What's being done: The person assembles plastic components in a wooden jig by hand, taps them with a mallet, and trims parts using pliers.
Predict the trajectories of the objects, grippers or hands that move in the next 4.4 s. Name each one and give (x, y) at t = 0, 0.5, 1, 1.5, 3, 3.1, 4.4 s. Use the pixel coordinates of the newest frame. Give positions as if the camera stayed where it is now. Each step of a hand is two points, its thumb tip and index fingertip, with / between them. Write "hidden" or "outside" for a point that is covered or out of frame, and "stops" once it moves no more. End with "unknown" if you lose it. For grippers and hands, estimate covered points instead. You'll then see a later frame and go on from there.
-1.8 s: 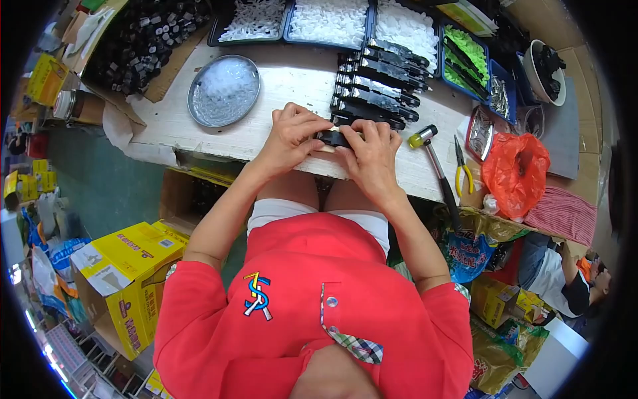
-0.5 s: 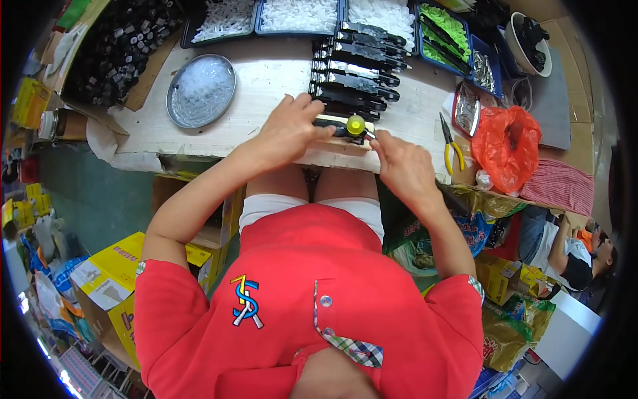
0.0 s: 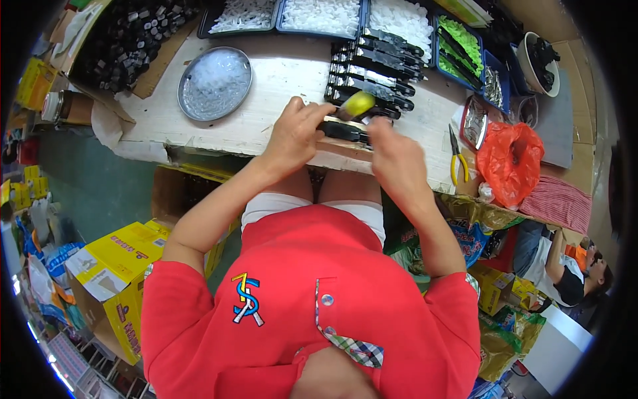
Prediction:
yellow-faced mallet: (367, 116) (345, 100) (433, 143) (434, 155) stops
black plastic assembly: (341, 131) (336, 130) (358, 128) (388, 63) hidden hidden hidden
black plastic housing shell: (460, 68) (460, 68) (460, 68) (461, 69) (344, 128) (344, 131) (355, 132)
small black and silver cap: hidden hidden hidden hidden (156, 97) (156, 99) (315, 128)
left hand: (316, 132)/(334, 108) (341, 167)/(350, 154) (334, 132)/(347, 121) (354, 71)/(364, 65) (159, 95)/(152, 89) (158, 98)/(152, 92) (314, 120)/(311, 115)
right hand: (369, 133)/(376, 135) (349, 113)/(356, 115) (430, 147)/(434, 145) (480, 87)/(478, 76) (334, 150)/(337, 122) (329, 151)/(333, 121) (419, 121)/(419, 113)

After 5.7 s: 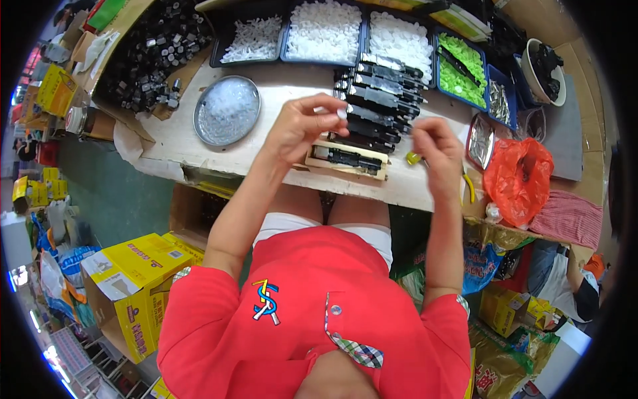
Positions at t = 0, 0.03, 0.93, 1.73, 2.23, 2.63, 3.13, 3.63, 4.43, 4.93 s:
small white plastic gear: (342, 114) (343, 123) (339, 148) (338, 155) (333, 155) hidden hidden hidden hidden hidden
left hand: (334, 117)/(339, 103) (336, 128)/(342, 114) (339, 155)/(339, 132) (336, 159)/(342, 146) (328, 153)/(331, 141) (337, 143)/(337, 135) (391, 47)/(393, 44) (384, 47)/(385, 49) (379, 36)/(384, 36) (363, 144)/(367, 135)
right hand: (417, 131)/(417, 128) (399, 133)/(399, 129) (346, 143)/(345, 138) (346, 161)/(345, 155) (344, 156)/(345, 154) (379, 147)/(383, 142) (412, 151)/(415, 147) (410, 144)/(413, 142) (417, 143)/(421, 141) (391, 128)/(393, 128)

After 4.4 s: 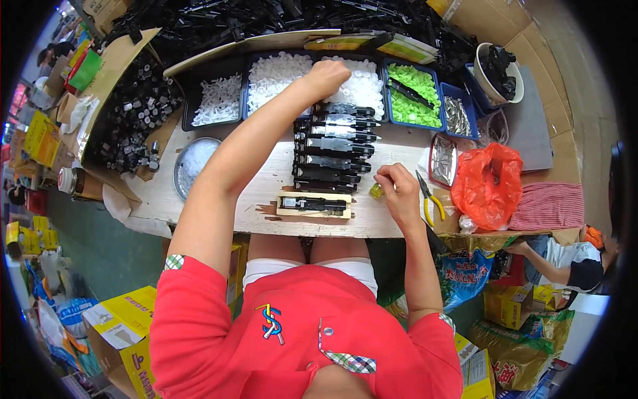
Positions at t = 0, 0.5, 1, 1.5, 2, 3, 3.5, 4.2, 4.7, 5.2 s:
small white plastic gear: hidden (324, 188) (309, 210) (307, 201) (305, 201) hidden hidden hidden hidden hidden
thin metal pin: hidden hidden hidden hidden hidden hidden hidden (323, 190) (314, 199) (316, 203)
left hand: (334, 80)/(338, 79) (325, 190)/(327, 181) (306, 212)/(312, 205) (301, 205)/(306, 198) (299, 206)/(297, 194) (410, 107)/(407, 106) (419, 99)/(414, 95) (316, 204)/(321, 193) (314, 211)/(315, 201) (307, 209)/(313, 200)
right hand: (378, 178)/(382, 175) (346, 172)/(349, 172) (312, 196)/(317, 198) (312, 198)/(314, 195) (319, 205)/(318, 201) (437, 159)/(441, 155) (446, 159)/(445, 150) (327, 188)/(324, 185) (317, 195)/(318, 193) (318, 200)/(315, 199)

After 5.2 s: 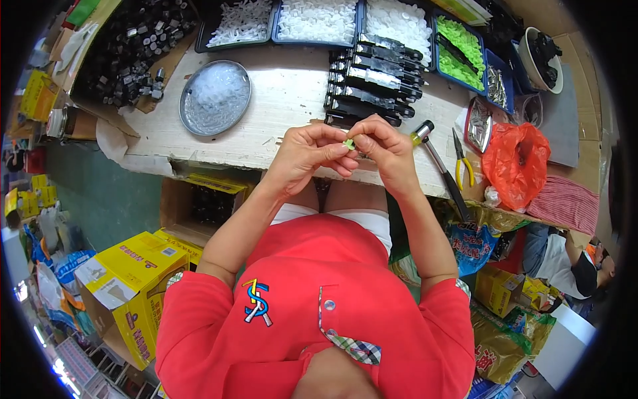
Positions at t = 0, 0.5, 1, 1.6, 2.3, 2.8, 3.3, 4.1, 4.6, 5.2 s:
left hand: (342, 147)/(349, 137) (344, 147)/(346, 140) (338, 147)/(338, 142) (339, 149)/(340, 144) (345, 152)/(348, 146) (244, 33)/(244, 24) (240, 30)/(245, 26) (232, 5)/(233, 1) (229, 95)/(229, 91) (235, 90)/(235, 85)
right hand: (356, 139)/(352, 137) (357, 150)/(360, 143) (359, 148)/(359, 145) (362, 151)/(359, 149) (512, 152)/(512, 152) (509, 142)/(509, 142) (509, 148)/(510, 145) (509, 148)/(512, 149) (520, 142)/(522, 138) (440, 122)/(443, 111)

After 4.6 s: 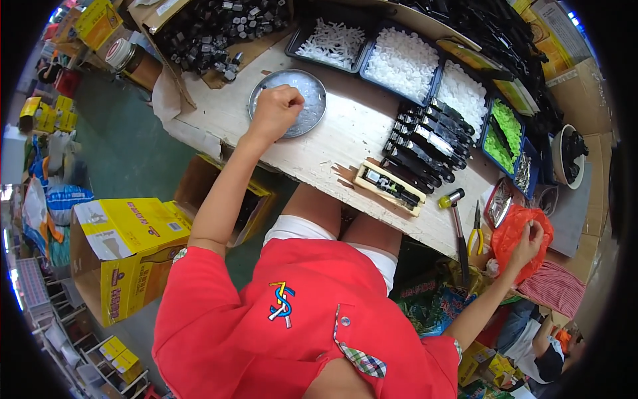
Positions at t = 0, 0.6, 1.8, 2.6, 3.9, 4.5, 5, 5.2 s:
black plastic cover shell: (501, 136) (501, 136) (501, 136) (501, 136) (497, 133) (404, 181) (381, 178) (393, 187)
white plastic plunger rod: hidden hidden (398, 168) (405, 195) (400, 198) hidden hidden hidden
left hand: (300, 107)/(301, 103) (307, 103)/(308, 99) (386, 167)/(388, 160) (385, 191)/(392, 179) (380, 195)/(382, 193) (367, 187)/(376, 164) (366, 185)/(379, 168) (364, 183)/(385, 174)
right hand: (529, 224)/(532, 222) (471, 192)/(477, 184) (408, 186)/(418, 178) (419, 210)/(424, 202) (499, 146)/(500, 135) (407, 192)/(416, 173) (384, 190)/(386, 173) (433, 203)/(439, 188)

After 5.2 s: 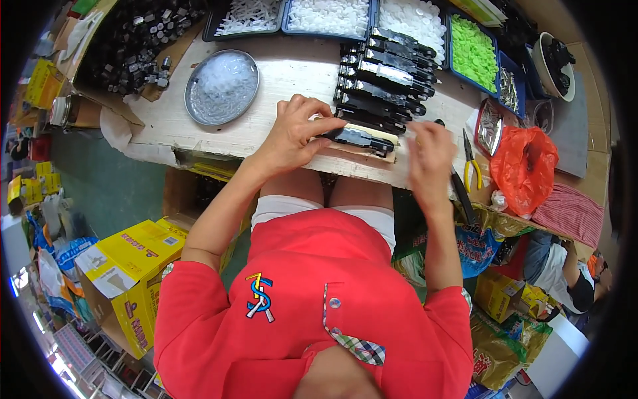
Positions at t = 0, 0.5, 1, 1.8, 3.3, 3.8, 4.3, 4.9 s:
yellow-faced mallet: (453, 172) (434, 162) (401, 151) (366, 130) (440, 157) stops
black plastic housing shell: (356, 142) (356, 142) (356, 142) (351, 142) (410, 41) stops
black plastic cover shell: (356, 138) (362, 139) (368, 140) (352, 138) (410, 37) stops
black plastic housing shell: hidden hidden hidden hidden hidden outside (370, 136) (338, 136)
small black and silver cap: hidden hidden hidden hidden hidden (161, 91) (155, 96) (316, 118)
left hand: (326, 142)/(345, 126) (321, 141)/(356, 140) (338, 143)/(352, 137) (323, 139)/(337, 126) (334, 39)/(336, 16) (167, 89)/(162, 91) (170, 89)/(166, 89) (318, 122)/(314, 114)
right hand: (411, 145)/(414, 127) (433, 167)/(435, 153) (405, 161)/(407, 146) (370, 134)/(379, 135) outside outside (371, 147)/(373, 135) (338, 148)/(338, 130)

